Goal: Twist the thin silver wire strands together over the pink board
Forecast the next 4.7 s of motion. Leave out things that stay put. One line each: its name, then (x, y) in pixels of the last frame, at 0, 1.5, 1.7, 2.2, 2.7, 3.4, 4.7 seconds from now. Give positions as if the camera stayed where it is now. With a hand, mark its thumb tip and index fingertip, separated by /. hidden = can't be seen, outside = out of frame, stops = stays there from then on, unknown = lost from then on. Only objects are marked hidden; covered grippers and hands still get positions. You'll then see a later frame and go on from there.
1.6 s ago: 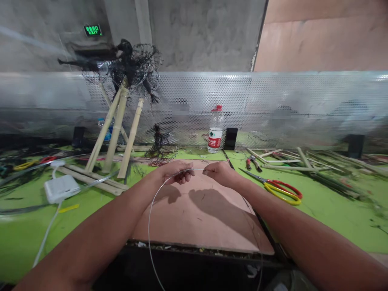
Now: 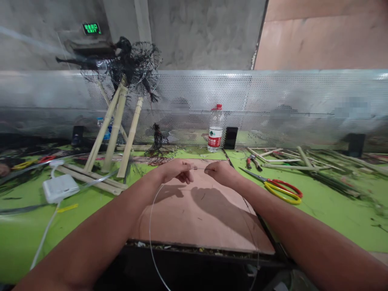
left hand: (196, 165)/(197, 172) (194, 159)/(195, 149) (193, 160)/(194, 172) (196, 168)/(191, 178) (195, 174)/(188, 175) (195, 162)/(196, 161) (196, 169)/(198, 158)

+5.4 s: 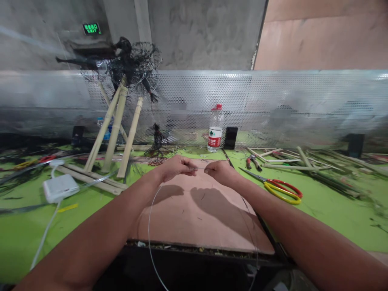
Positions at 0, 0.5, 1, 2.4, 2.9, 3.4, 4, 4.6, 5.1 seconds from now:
left hand: (196, 170)/(197, 170) (194, 165)/(197, 155) (196, 175)/(190, 179) (192, 166)/(196, 164) (192, 167)/(196, 159) (195, 166)/(197, 157) (197, 168)/(202, 162) (194, 170)/(196, 168) (192, 171)/(196, 172)

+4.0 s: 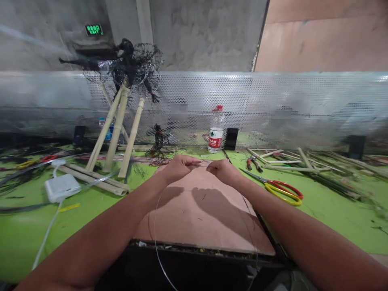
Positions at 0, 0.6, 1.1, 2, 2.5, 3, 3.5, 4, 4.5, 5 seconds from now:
thin silver wire loop: (203, 167) (201, 168) (201, 169) (198, 172) (200, 174) (201, 166) (200, 169) (199, 171) stops
left hand: (197, 168)/(203, 163) (195, 171)/(197, 168) (193, 172)/(197, 173) (197, 170)/(192, 175) (197, 177)/(194, 177) (191, 172)/(195, 165) (191, 175)/(193, 174) (190, 176)/(189, 178) (195, 169)/(189, 175) (194, 171)/(190, 175)
right hand: (210, 169)/(208, 173) (208, 171)/(210, 177) (208, 172)/(207, 176) (205, 174)/(205, 178) (206, 176)/(205, 180) (210, 168)/(210, 173) (208, 172)/(209, 176) (208, 174)/(208, 179) stops

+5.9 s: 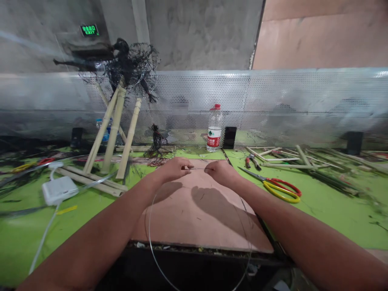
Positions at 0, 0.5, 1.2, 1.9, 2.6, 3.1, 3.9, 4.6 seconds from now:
left hand: (191, 172)/(194, 170) (193, 174)/(188, 176) (191, 171)/(189, 168) (192, 167)/(191, 170) (191, 168)/(192, 167) (189, 167)/(193, 163) (189, 172)/(192, 172) (192, 169)/(193, 172)

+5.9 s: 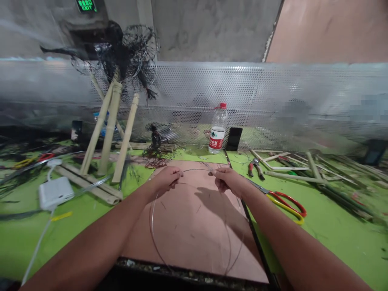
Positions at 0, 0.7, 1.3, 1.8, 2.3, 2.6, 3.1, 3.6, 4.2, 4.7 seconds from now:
thin silver wire loop: (197, 169) (194, 162) (200, 136) (201, 141) (197, 147) (193, 157) (193, 182) stops
left hand: (184, 175)/(182, 180) (172, 159)/(169, 168) (174, 157)/(176, 162) (176, 158)/(177, 167) (172, 158)/(170, 166) (172, 166)/(167, 171) (184, 184)/(178, 189) (186, 186)/(184, 189) stops
right hand: (212, 174)/(211, 178) (227, 160)/(218, 164) (230, 160)/(224, 161) (230, 159)/(225, 160) (227, 161)/(223, 164) (221, 166)/(219, 178) (224, 180)/(225, 180) (227, 180)/(228, 182) (230, 177)/(229, 178) (224, 180)/(227, 182)

